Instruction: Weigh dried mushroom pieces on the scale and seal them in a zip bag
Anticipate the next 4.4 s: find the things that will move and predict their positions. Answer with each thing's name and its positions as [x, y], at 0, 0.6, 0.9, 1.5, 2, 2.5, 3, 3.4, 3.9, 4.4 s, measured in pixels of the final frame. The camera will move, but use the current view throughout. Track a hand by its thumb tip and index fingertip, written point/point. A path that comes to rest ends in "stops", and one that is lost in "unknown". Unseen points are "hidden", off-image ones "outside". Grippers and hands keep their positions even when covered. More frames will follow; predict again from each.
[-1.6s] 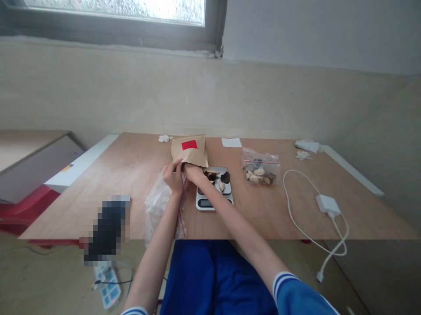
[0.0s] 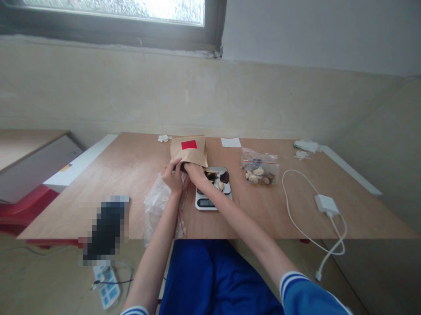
dark brown dried mushroom piece: hidden [220, 175] [226, 186] stops

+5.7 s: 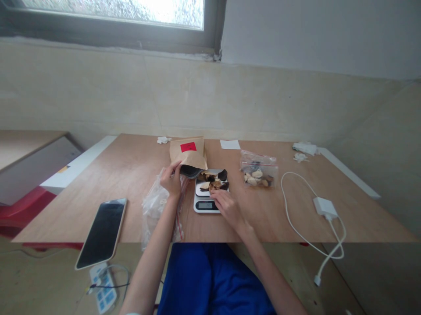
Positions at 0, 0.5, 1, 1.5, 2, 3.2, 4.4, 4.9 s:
dark dried mushroom cap: [223, 175] [223, 175] [223, 175] [223, 175] [225, 174] [236, 180] [236, 182] [237, 185]
left hand: [179, 165]/[180, 162] [179, 165]/[181, 162] [180, 165]/[181, 163] [181, 165]/[181, 162] [181, 165]/[181, 162] [171, 165]/[172, 161] [148, 153]/[147, 150] [171, 192]/[170, 184]
right hand: [218, 198]/[209, 198] [230, 219]/[229, 227] [229, 222]/[230, 231] [227, 196]/[224, 185] [223, 174]/[223, 168] [239, 181]/[231, 176] [239, 183]/[234, 187] [241, 182]/[235, 185]

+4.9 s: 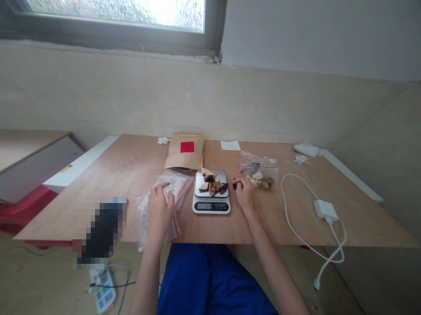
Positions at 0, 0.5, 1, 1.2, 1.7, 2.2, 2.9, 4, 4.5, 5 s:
brown paper pouch with red label: [185, 152] [185, 152] [185, 152] [185, 152] [185, 152] [185, 152] [186, 152] [183, 154] [179, 156] [179, 158]
clear zip bag with red seal: [164, 203] [164, 204] [174, 212] [178, 208] [185, 199] [160, 177] [165, 195] stops
left hand: [170, 192]/[170, 184] [170, 210]/[166, 197] [162, 214]/[173, 205] [157, 206]/[168, 199] [195, 200]/[188, 180] [160, 184]/[158, 172] [178, 171]/[182, 161] [169, 156]/[170, 154] [166, 166]/[168, 164] [164, 168]/[167, 166]
right hand: [240, 183]/[234, 185] [230, 195]/[221, 200] [183, 203]/[192, 198] [196, 193]/[201, 194] [192, 191]/[193, 190] [226, 179]/[220, 179] [238, 189]/[233, 183] [178, 178]/[175, 169] [173, 171]/[172, 171] [170, 169]/[160, 164]

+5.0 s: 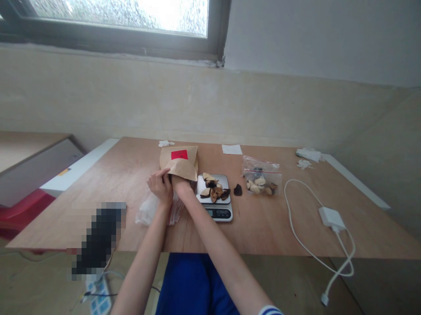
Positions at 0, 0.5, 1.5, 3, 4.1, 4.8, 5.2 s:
clear zip bag with red seal: [158, 208] [158, 208] [158, 208] [167, 201] [192, 195] [182, 198] [180, 199]
black and yellow dried mushroom piece: hidden hidden [236, 194] [244, 197] stops
left hand: [164, 173]/[167, 171] [164, 173]/[167, 171] [161, 176]/[165, 168] [171, 195]/[171, 197] [169, 183]/[172, 183] unknown
right hand: [170, 173]/[160, 168] [175, 181]/[172, 180] [241, 196]/[236, 188] [225, 213]/[214, 214] [213, 183]/[210, 171] [228, 194]/[229, 187] [227, 192]/[229, 190]

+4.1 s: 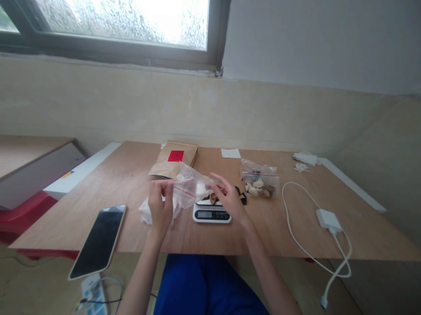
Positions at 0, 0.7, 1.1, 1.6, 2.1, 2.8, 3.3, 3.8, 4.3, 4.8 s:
clear zip bag with red seal: [191, 186] [183, 193] [180, 195] [180, 196] [180, 194] [180, 195] [181, 194] [182, 195] [181, 195] [178, 196]
dark brown dried mushroom piece: hidden [224, 196] [228, 194] [198, 180] [185, 196] [186, 196] [186, 196] [187, 196] [187, 196] hidden
tan dried mushroom pieces: [214, 199] [214, 199] [214, 199] [214, 196] [215, 193] [196, 182] hidden hidden hidden hidden
cream and black dried mushroom slices: [208, 184] [208, 184] [208, 184] [208, 184] [208, 184] [208, 184] [208, 185] [209, 186] [209, 187] [188, 182]
right hand: [212, 184]/[209, 174] [227, 196]/[228, 189] [226, 194]/[228, 192] [199, 182]/[199, 174] [213, 195]/[213, 187] [196, 180]/[197, 177] [204, 189]/[216, 181] [209, 190]/[214, 187] [210, 187]/[211, 191] [178, 182]/[181, 180]

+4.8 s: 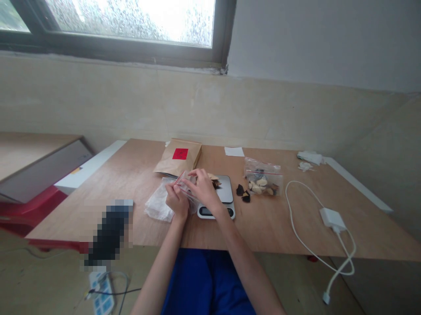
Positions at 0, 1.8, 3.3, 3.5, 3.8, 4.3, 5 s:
clear zip bag with red seal: [187, 191] [196, 204] [190, 202] [202, 198] [216, 203] [220, 204] [224, 213]
tan dried mushroom pieces: hidden hidden [190, 200] [200, 196] [215, 209] [216, 206] [222, 214]
cream and black dried mushroom slices: [193, 179] [198, 197] hidden hidden hidden hidden hidden
left hand: [173, 186]/[178, 187] [179, 196]/[183, 197] [175, 198]/[179, 200] unknown
right hand: [184, 179]/[187, 177] [200, 184]/[201, 191] [192, 227]/[198, 191] [215, 203]/[208, 188] [241, 195]/[229, 187] [250, 191]/[235, 193] [256, 194]/[243, 200]

